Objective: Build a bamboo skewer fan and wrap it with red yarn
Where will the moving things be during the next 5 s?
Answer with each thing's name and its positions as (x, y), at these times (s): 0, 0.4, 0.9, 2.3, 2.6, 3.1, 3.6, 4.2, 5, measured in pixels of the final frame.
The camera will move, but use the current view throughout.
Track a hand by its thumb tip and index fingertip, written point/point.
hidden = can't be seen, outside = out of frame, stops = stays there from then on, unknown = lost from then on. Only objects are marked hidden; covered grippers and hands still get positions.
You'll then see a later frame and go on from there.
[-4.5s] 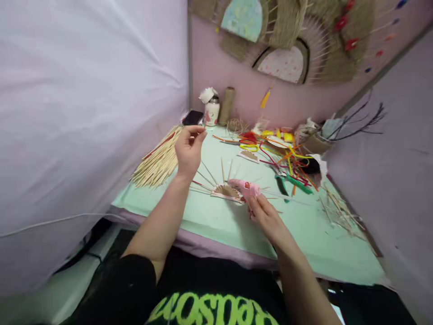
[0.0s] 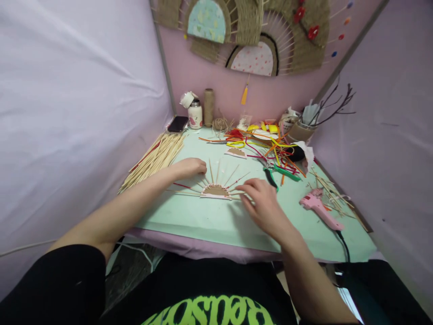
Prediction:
left hand: (200, 172)/(202, 177) (192, 159)/(201, 162) (194, 172)/(204, 172) (199, 174)/(207, 176) (199, 174)/(207, 177) (199, 174)/(207, 177) (199, 175)/(207, 177) (198, 174)/(206, 176) (204, 175)/(209, 178)
right hand: (243, 193)/(237, 188) (223, 189)/(217, 187) (219, 190)/(214, 189) (217, 192)/(210, 189) (216, 192)/(210, 189) (216, 193)/(211, 189) (215, 193)/(210, 188) (220, 190)/(213, 183) (215, 195)/(214, 195)

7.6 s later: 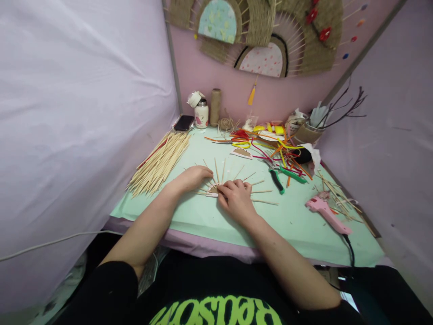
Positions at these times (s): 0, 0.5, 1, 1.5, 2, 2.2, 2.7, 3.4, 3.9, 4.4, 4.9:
short bamboo skewer: (207, 179) (207, 179) (207, 179) (207, 179) (207, 179) (207, 179) (207, 179) (207, 179) (207, 179) (207, 177) (214, 164)
right hand: (220, 193)/(217, 190) (220, 193)/(216, 189) (219, 192)/(216, 190) (219, 192)/(216, 190) (220, 192)/(216, 190) (219, 192)/(216, 190) (219, 192)/(216, 189) (221, 191)/(219, 189) (230, 188)/(228, 184) (339, 206)/(332, 202) (325, 207)/(333, 203)

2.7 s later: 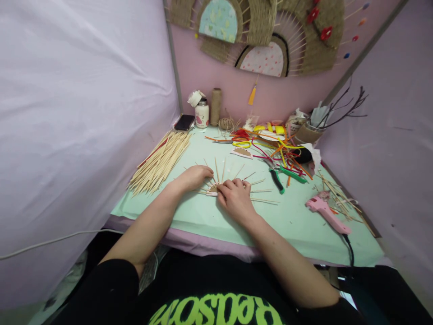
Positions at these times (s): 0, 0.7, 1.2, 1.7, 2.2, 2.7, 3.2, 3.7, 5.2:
pink hot glue gun: (325, 210) (325, 210) (325, 210) (323, 208) (322, 204) (330, 205) (282, 190) (230, 189) (229, 189)
short bamboo skewer: hidden hidden (206, 176) (207, 177) (210, 164) (208, 160) (208, 162) stops
left hand: (204, 177)/(214, 179) (204, 175)/(214, 176) (201, 169)/(206, 171) (206, 174)/(208, 179) (204, 161)/(204, 164) (201, 158)/(201, 161) (201, 159)/(202, 163) stops
right hand: (219, 191)/(216, 189) (221, 191)/(219, 188) (230, 187)/(228, 184) (339, 206)/(332, 201) (325, 206)/(333, 202) (327, 209)/(331, 207) (283, 198)/(271, 198) (234, 192)/(230, 201) (233, 192)/(231, 201)

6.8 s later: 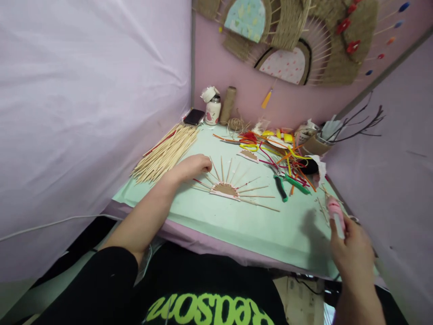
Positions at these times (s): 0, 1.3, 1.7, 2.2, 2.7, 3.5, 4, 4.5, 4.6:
pink hot glue gun: (335, 212) (334, 230) stops
left hand: (205, 169)/(208, 174) (210, 172)/(210, 176) (211, 173)/(210, 177) (202, 159)/(208, 161) (199, 170)/(212, 171) stops
right hand: (331, 215)/(326, 212) (229, 188)/(222, 185) (226, 188)/(219, 188) stops

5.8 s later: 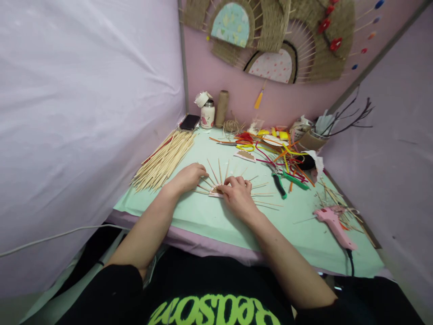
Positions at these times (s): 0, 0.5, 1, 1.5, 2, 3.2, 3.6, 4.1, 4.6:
left hand: (197, 177)/(209, 177) (198, 176)/(210, 177) (200, 171)/(210, 169) (198, 167)/(205, 165) (193, 164)/(204, 154) (204, 177)/(217, 172) stops
right hand: (223, 190)/(216, 190) (226, 188)/(219, 185) (235, 178)/(239, 184) (248, 176)/(244, 181) (240, 182)/(238, 173) (225, 193)/(218, 187) stops

